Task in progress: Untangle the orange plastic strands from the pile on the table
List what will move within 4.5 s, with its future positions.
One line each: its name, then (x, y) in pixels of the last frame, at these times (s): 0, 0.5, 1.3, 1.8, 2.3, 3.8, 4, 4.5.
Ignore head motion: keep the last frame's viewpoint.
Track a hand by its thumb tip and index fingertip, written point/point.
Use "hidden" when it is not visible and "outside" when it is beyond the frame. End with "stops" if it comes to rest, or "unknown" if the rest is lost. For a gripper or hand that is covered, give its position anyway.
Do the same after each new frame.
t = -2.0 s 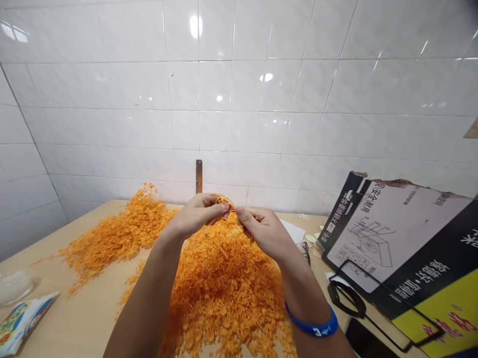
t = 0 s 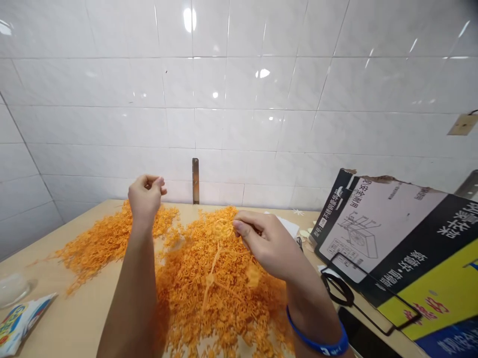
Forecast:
orange plastic strand bunch: (228, 219) (232, 205) (218, 210) (238, 204) (221, 207) (230, 203) (227, 206) (253, 213)
left hand: (173, 183)/(174, 185) (212, 192)/(215, 184) (191, 181)/(195, 188) (225, 204)/(230, 195) (192, 171)/(206, 186) (224, 190)/(237, 197) (221, 187)/(230, 198) (171, 178)/(176, 185)
right hand: (232, 218)/(243, 234) (238, 199)/(244, 216) (226, 206)/(233, 226) (242, 195)/(240, 203) (216, 213)/(224, 233) (227, 202)/(221, 211) (228, 201)/(227, 224) (252, 198)/(244, 212)

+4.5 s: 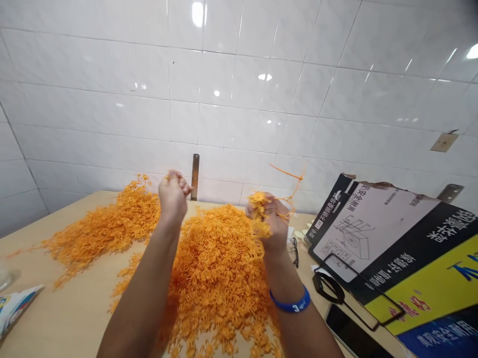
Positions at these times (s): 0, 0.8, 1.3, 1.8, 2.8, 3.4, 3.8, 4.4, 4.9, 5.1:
orange plastic strand bunch: (263, 209) (239, 198) (246, 197) (249, 199) (241, 200) (250, 199) (250, 193) (266, 199) (233, 198) (226, 216)
left hand: (177, 170)/(183, 177) (244, 195)/(249, 188) (205, 174)/(205, 183) unknown
right hand: (264, 193)/(252, 209) (240, 191)/(232, 207) (243, 195)/(238, 217) (252, 184)/(249, 204) (238, 198)/(238, 218) (250, 190)/(235, 207) (247, 197)/(234, 194) (258, 199)/(251, 187) (217, 208)/(230, 214) (215, 215)/(219, 229)

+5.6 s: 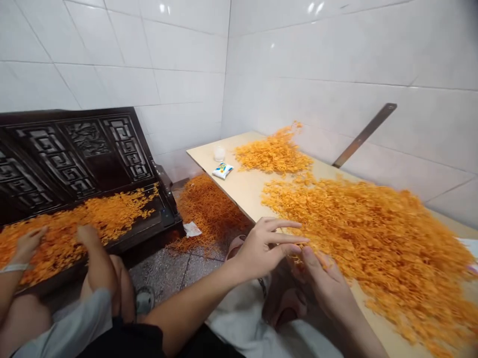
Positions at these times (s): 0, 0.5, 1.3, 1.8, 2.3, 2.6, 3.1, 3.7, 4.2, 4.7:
orange plastic strand bunch: (300, 259) (296, 260) (376, 262) (388, 232) (385, 235) hidden hidden hidden hidden hidden
orange plastic strand: hidden hidden hidden hidden hidden hidden (336, 127) (383, 152) (411, 305) (386, 313)
left hand: (302, 248)/(313, 242) (297, 248)/(306, 250) (296, 169)/(296, 178) (371, 206)/(363, 214) (378, 188)/(368, 199) (366, 171)/(362, 183) (346, 132)/(349, 140) (376, 152)/(376, 155) (372, 255)/(357, 262) (371, 276)/(349, 291)
right hand: (299, 248)/(298, 266) (306, 245)/(285, 247) (372, 239)/(374, 267) (420, 230)/(387, 242) (378, 228)/(382, 251) (372, 235)/(397, 263) (392, 245)/(411, 275) (442, 251)/(416, 218) (449, 318)/(402, 258) (379, 265)/(356, 266)

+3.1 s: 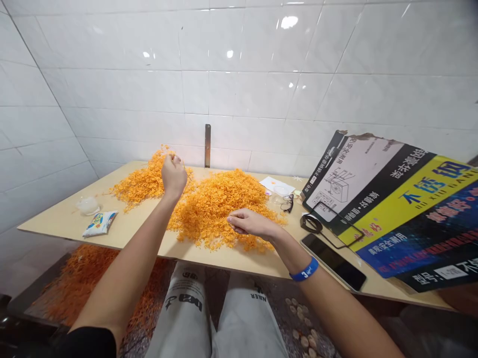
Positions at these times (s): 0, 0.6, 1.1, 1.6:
orange plastic strand: (170, 156) (198, 165) (236, 249) (232, 264)
left hand: (178, 158)/(181, 162) (197, 166)/(195, 168) (216, 232)/(216, 241) (221, 245)/(219, 265)
right hand: (225, 217)/(237, 227) (248, 201)/(235, 190) (238, 247)/(226, 224) (219, 237)/(213, 246)

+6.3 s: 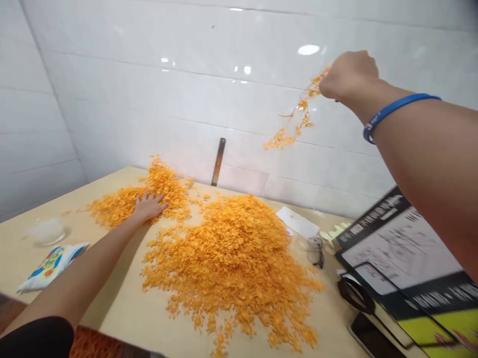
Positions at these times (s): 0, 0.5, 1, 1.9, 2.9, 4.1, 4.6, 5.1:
orange plastic strand: (300, 111) (318, 120) (354, 213) (331, 217) (307, 199) hidden hidden hidden
orange plastic strand: hidden hidden hidden hidden hidden (187, 154) (241, 166) (260, 178)
left hand: (169, 203)/(163, 194) (235, 130)/(231, 124) (315, 215)/(312, 222) (316, 189)/(310, 202) (317, 169)/(318, 181) (174, 121)/(185, 143) (242, 147)/(238, 167) (265, 172)/(256, 187)
right hand: (300, 88)/(303, 81) (383, 59)/(360, 51) (364, 210)/(366, 169) (305, 222)/(305, 231) (291, 200)/(287, 221) (259, 217)/(282, 232) (249, 218)/(243, 215) (246, 206)/(251, 219)

